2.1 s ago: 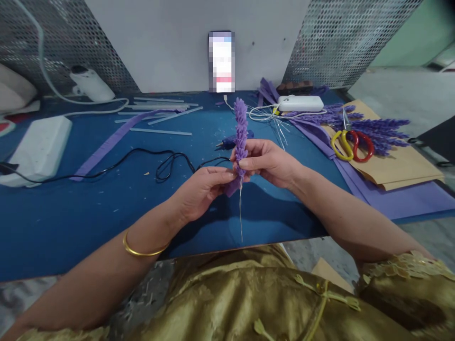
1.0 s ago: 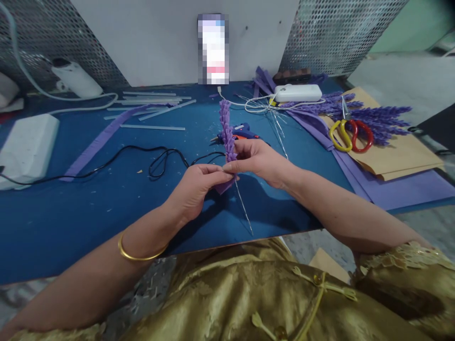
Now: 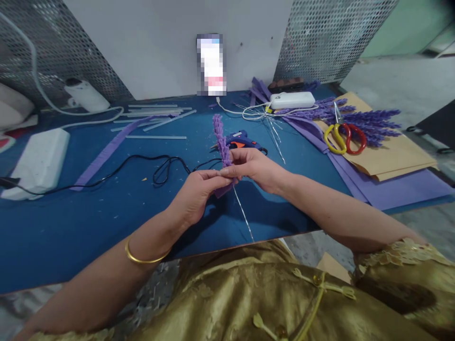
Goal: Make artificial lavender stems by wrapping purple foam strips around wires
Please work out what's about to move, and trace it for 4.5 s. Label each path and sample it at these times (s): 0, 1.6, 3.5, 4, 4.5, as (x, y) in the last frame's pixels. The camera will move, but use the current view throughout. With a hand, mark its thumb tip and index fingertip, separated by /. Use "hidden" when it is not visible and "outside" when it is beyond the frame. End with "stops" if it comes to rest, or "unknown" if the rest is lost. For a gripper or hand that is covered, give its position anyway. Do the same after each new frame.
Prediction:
purple foam lavender stem on wire: (225, 152) (189, 142) (202, 144) (191, 141) (199, 127)
left hand: (236, 180)/(238, 176) (210, 149)/(213, 151) (210, 159)/(220, 162) (199, 153)/(211, 159) (222, 140)/(224, 140)
right hand: (219, 174)/(233, 171) (291, 268)/(292, 274) unknown

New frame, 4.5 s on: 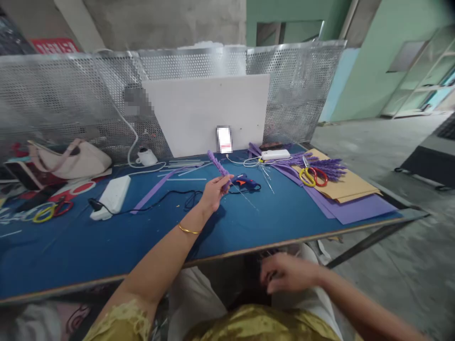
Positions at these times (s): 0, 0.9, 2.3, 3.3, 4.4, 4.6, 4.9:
purple foam lavender stem on wire: (221, 170) (230, 173) (206, 170) stops
blue hot glue gun: (244, 181) (246, 179) (250, 167) (240, 186) stops
left hand: (233, 176)/(233, 177) (239, 178)/(242, 181) (216, 171)/(217, 173) stops

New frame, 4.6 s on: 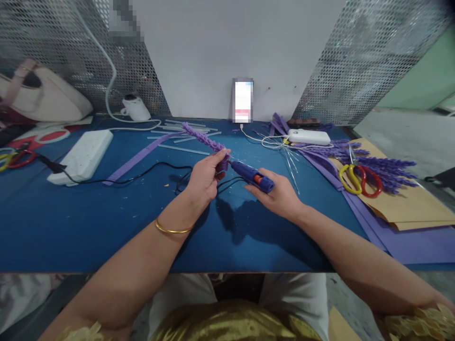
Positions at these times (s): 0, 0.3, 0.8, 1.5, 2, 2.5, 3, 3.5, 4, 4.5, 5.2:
purple foam lavender stem on wire: (210, 143) (210, 143) (208, 143) (209, 144) (209, 145) (206, 146) (195, 140) (216, 117) (223, 88) (236, 99) (246, 108)
blue hot glue gun: (252, 175) (252, 176) (250, 179) (250, 181) (248, 183) (247, 183) (266, 164) (272, 164) hidden hidden (261, 140)
left hand: (229, 148)/(228, 151) (229, 147)/(227, 151) (227, 145)/(225, 150) (226, 146)/(225, 150) (226, 146)/(224, 151) (222, 145)/(221, 151) (213, 137)/(212, 144) (236, 126)/(233, 133) (244, 107)/(244, 123) (242, 121)/(237, 134) (238, 135)/(239, 142)
right hand: (246, 186)/(258, 187) (245, 187)/(255, 187) (245, 189)/(255, 188) (243, 191)/(254, 190) (243, 193)/(254, 191) (243, 193)/(255, 192) (256, 165)/(254, 177) (270, 163)/(278, 168) (239, 100)/(229, 114) (236, 116)/(231, 113) (239, 124)/(239, 122)

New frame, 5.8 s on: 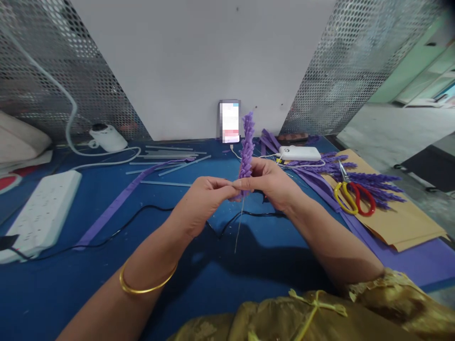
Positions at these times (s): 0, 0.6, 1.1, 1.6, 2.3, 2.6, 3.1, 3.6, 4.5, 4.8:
purple foam lavender stem on wire: (247, 159) (244, 158) (234, 152) (244, 151) (244, 156) (242, 155) (234, 156) (243, 154) (250, 148) (250, 147)
left hand: (242, 191)/(246, 195) (245, 194)/(250, 192) (244, 183)/(242, 188) (241, 184)/(243, 191) (243, 191)/(247, 192) (243, 192)/(247, 195) (244, 185)/(246, 189) (239, 182)/(243, 186) (240, 185)/(245, 193) (243, 188)/(246, 191)
right hand: (231, 184)/(242, 181) (229, 182)/(243, 183) (242, 180)/(232, 169) (243, 175)/(243, 172) (232, 182)/(244, 176) (231, 181)/(247, 176) (234, 176)/(239, 173) (240, 174)/(240, 168) (233, 176)/(241, 173) (231, 174)/(244, 175)

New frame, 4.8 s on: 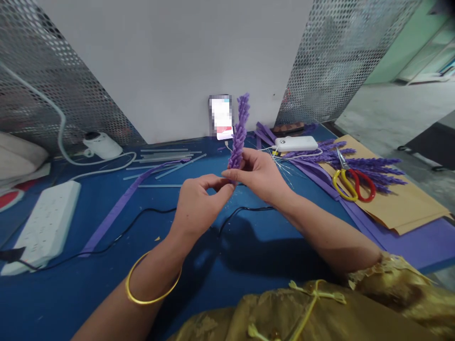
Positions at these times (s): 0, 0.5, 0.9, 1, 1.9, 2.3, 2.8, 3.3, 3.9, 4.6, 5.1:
purple foam lavender stem on wire: (238, 143) (236, 145) (216, 141) (209, 138) (203, 158) (216, 183) (222, 177) (217, 181) (214, 182) (218, 178) (222, 175)
left hand: (235, 185)/(238, 187) (231, 184)/(234, 200) (224, 173)/(228, 182) (221, 171)/(224, 182) (223, 195)/(228, 188) (231, 214)/(235, 205) (224, 208)/(221, 203) (219, 204)/(220, 216) (222, 206)/(222, 214) (218, 199)/(215, 208) (222, 203)/(218, 194)
right hand: (221, 173)/(234, 172) (220, 173)/(242, 174) (241, 138)/(235, 150) (246, 134)/(237, 148) (218, 227)/(219, 223) (228, 232)/(224, 231) (233, 221)/(228, 224) (230, 225)/(226, 228) (230, 227)/(226, 229) (234, 222)/(229, 224) (236, 221)/(231, 223)

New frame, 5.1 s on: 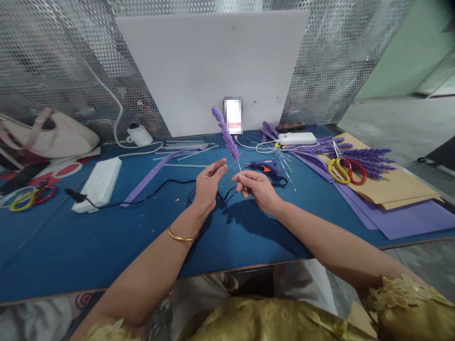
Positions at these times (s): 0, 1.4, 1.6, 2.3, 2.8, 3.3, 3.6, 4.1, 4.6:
purple foam lavender stem on wire: (230, 141) (216, 157) (217, 156) (219, 155) (220, 155) (222, 155) (221, 156) (224, 152) (226, 150)
left hand: (228, 165)/(225, 162) (233, 170)/(227, 176) (233, 171)/(228, 175) (233, 168)/(233, 171) (233, 170)/(231, 174) (235, 170)/(232, 172) stops
right hand: (237, 175)/(234, 181) (231, 187)/(228, 193) (231, 187)/(228, 193) (231, 183)/(228, 191) (230, 187)/(228, 192) (232, 184)/(230, 191) (231, 184)/(229, 192) (233, 183)/(231, 189) (232, 183)/(233, 189)

